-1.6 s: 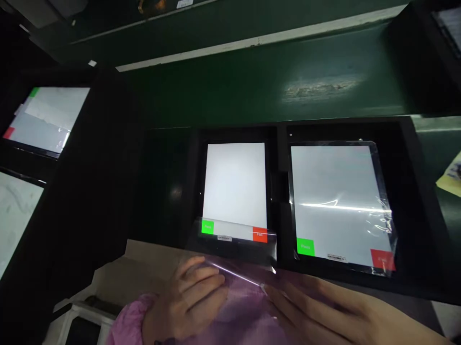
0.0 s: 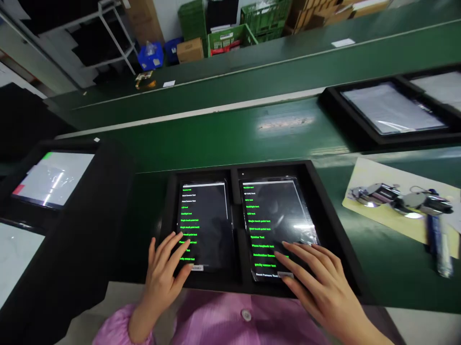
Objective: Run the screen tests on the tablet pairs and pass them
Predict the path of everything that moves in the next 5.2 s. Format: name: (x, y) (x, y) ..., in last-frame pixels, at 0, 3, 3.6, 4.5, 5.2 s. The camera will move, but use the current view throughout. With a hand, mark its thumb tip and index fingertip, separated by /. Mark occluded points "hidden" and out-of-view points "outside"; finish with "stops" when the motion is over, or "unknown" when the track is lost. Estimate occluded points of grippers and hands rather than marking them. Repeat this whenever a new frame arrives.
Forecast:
left hand: (186, 259)/(190, 242) (173, 225)/(176, 215) (172, 281)/(181, 263) (188, 199)/(190, 201) (192, 199)/(194, 193)
right hand: (283, 271)/(274, 252) (282, 212)/(274, 208) (289, 283)/(274, 276) (252, 195)/(254, 196) (255, 194)/(251, 189)

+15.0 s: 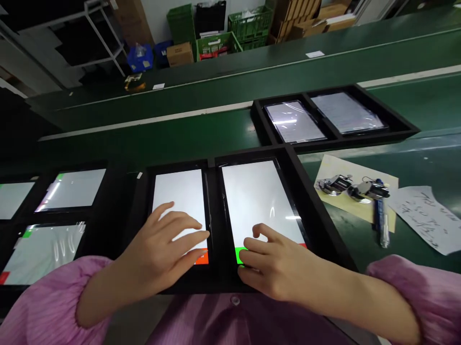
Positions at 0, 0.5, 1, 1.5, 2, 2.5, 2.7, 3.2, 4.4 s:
clear protective screen film: (261, 211) (262, 213) (251, 170) (245, 169) (247, 170) (252, 136) (254, 128) (243, 131) (267, 241)
left hand: (194, 244)/(205, 238) (240, 274)/(231, 243) (231, 158)/(227, 159) (227, 162)/(224, 167) (229, 165)/(225, 170) (229, 135)/(224, 144) (226, 131)/(223, 138) (214, 132)/(215, 137) (194, 171)/(194, 171)
right hand: (244, 264)/(254, 278) (248, 261)/(251, 270) (365, 215)/(375, 221) (366, 246)/(373, 245) (345, 232)/(346, 232) (295, 225)/(308, 219) (294, 183)/(299, 174) (297, 168)/(291, 162) (305, 236)/(292, 239)

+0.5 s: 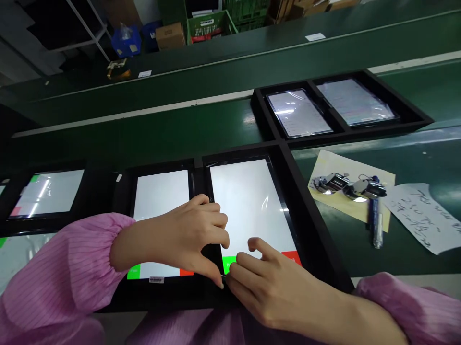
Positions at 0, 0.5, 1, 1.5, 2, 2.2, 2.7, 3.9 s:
clear protective screen film: (252, 216) (243, 168) (236, 166) (238, 168) (242, 131) (243, 121) (230, 126) (254, 253)
left hand: (225, 288)/(217, 253) (219, 156)/(215, 157) (215, 160)/(212, 166) (217, 164)/(213, 168) (213, 131)/(209, 141) (209, 127)/(207, 135) (194, 128)/(196, 134) (179, 170)/(180, 170)
right hand: (234, 274)/(237, 281) (363, 223)/(373, 229) (360, 251)/(368, 251) (338, 237)/(341, 238) (286, 232)/(301, 223) (287, 183)/(292, 173) (290, 167)/(284, 160) (296, 246)/(282, 250)

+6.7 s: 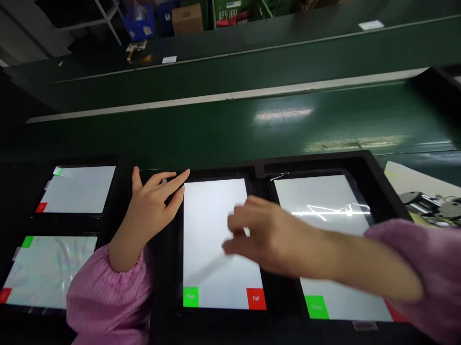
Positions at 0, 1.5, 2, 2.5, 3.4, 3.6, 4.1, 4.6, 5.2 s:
black foam tray with two tablets and white sticker: (277, 249) hidden (275, 252) (282, 260) stops
clear protective screen film: (220, 244) (218, 193) (217, 242) (226, 261) stops
right hand: (228, 239)/(231, 248) (257, 198)/(249, 193) (261, 309)/(230, 261) outside/(337, 322) (357, 235)/(321, 204) (272, 182)/(267, 172) (265, 185)/(272, 181) (273, 191)/(266, 184) (260, 182)/(269, 182)

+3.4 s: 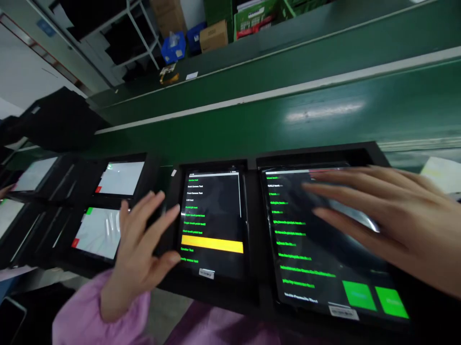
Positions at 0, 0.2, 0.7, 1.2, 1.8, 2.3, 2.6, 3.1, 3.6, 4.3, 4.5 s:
left hand: (180, 246)/(182, 205) (233, 167)/(234, 156) (251, 175)/(247, 168) (249, 172)/(245, 170) (245, 174)/(244, 172) (245, 170)/(245, 174) (204, 194)/(208, 178) (177, 280)/(185, 262) (169, 229)/(172, 213) (191, 191)/(195, 186) (197, 192)/(201, 184)
right hand: (321, 211)/(297, 187) (258, 170)/(261, 164) (254, 173)/(267, 172) (259, 177)/(263, 176) (257, 173)/(266, 174) (256, 167)/(266, 169) (283, 183)/(278, 181) unknown

